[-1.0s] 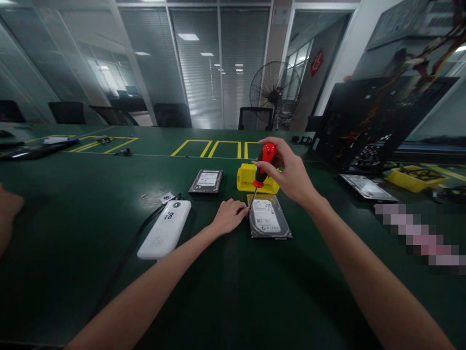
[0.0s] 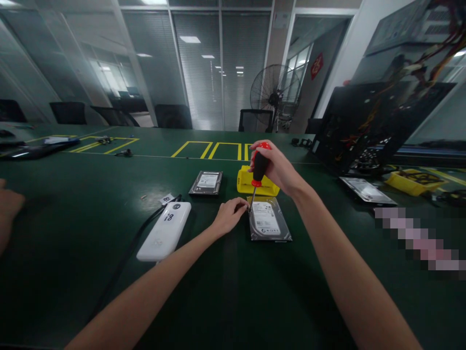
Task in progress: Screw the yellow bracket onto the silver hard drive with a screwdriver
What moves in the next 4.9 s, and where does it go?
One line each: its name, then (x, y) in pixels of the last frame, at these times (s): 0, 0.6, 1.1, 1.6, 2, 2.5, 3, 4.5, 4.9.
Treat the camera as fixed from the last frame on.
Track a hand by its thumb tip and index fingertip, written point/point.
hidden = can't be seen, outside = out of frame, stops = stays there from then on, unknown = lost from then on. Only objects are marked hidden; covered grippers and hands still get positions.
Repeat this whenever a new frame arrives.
right hand: (258, 149)/(254, 149) (252, 155)/(261, 150) (256, 151)/(263, 148) (254, 153)/(260, 150) (252, 154)/(258, 151) (252, 155)/(259, 151) (251, 156)/(258, 151) (249, 159)/(256, 145) (250, 158)/(254, 144)

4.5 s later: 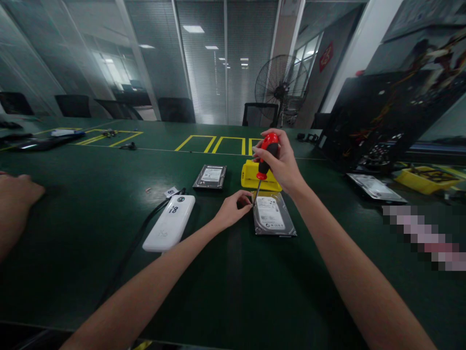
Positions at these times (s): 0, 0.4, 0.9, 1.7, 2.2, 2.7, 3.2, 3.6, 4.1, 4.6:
red and black screwdriver: (263, 168) (263, 168) (265, 169) (267, 171) (264, 170) (272, 171) (269, 173) stops
right hand: (256, 151)/(263, 136) (256, 150)/(261, 136) (259, 147)/(265, 134) (260, 146)/(272, 141) (272, 140)/(261, 141) (277, 136)/(279, 144) (266, 140)/(269, 147) stops

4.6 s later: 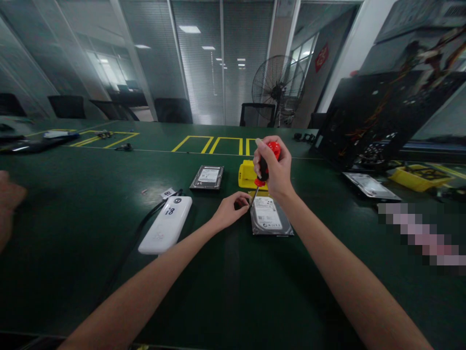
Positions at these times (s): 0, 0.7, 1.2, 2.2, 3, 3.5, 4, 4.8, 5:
right hand: (260, 143)/(263, 149) (263, 141)/(264, 148) (260, 142)/(264, 148) (263, 140)/(266, 146) (263, 139)/(264, 147) (259, 143)/(260, 146) (253, 146)/(255, 145) stops

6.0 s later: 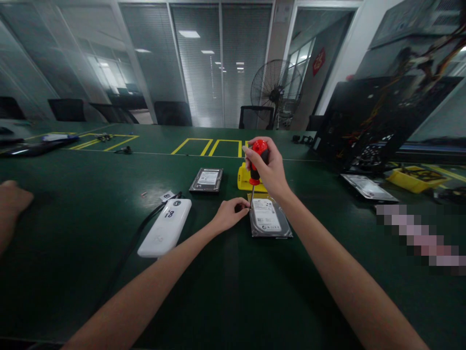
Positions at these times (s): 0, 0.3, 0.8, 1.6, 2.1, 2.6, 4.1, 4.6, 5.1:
right hand: (246, 150)/(250, 146) (254, 147)/(258, 142) (254, 144)/(251, 136) (257, 145)/(257, 139) (251, 146)/(260, 141) (257, 144)/(253, 138) (253, 145)/(252, 140) (247, 151)/(255, 141) (248, 149)/(261, 144)

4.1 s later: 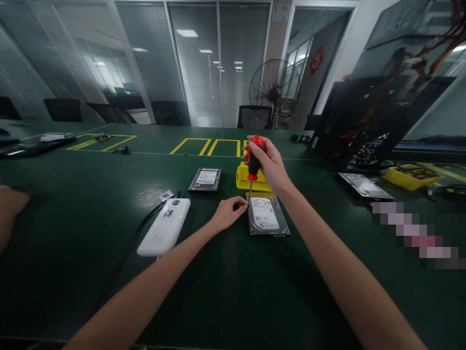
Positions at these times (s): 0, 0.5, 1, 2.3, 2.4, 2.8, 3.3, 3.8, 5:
right hand: (251, 145)/(250, 140) (245, 150)/(252, 140) (245, 149)/(258, 144) (252, 146)/(249, 141) (250, 147)/(251, 141) (249, 148)/(248, 136) (244, 150)/(251, 140) (255, 142)/(248, 139) (245, 152)/(255, 143)

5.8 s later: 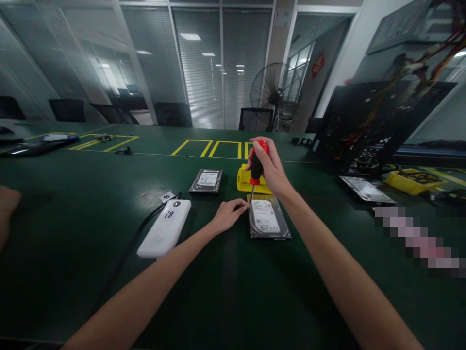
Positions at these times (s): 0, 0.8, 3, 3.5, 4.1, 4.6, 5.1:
left hand: (246, 207)/(250, 209) (246, 207)/(249, 209) (251, 232)/(258, 240) (245, 206)/(248, 207) stops

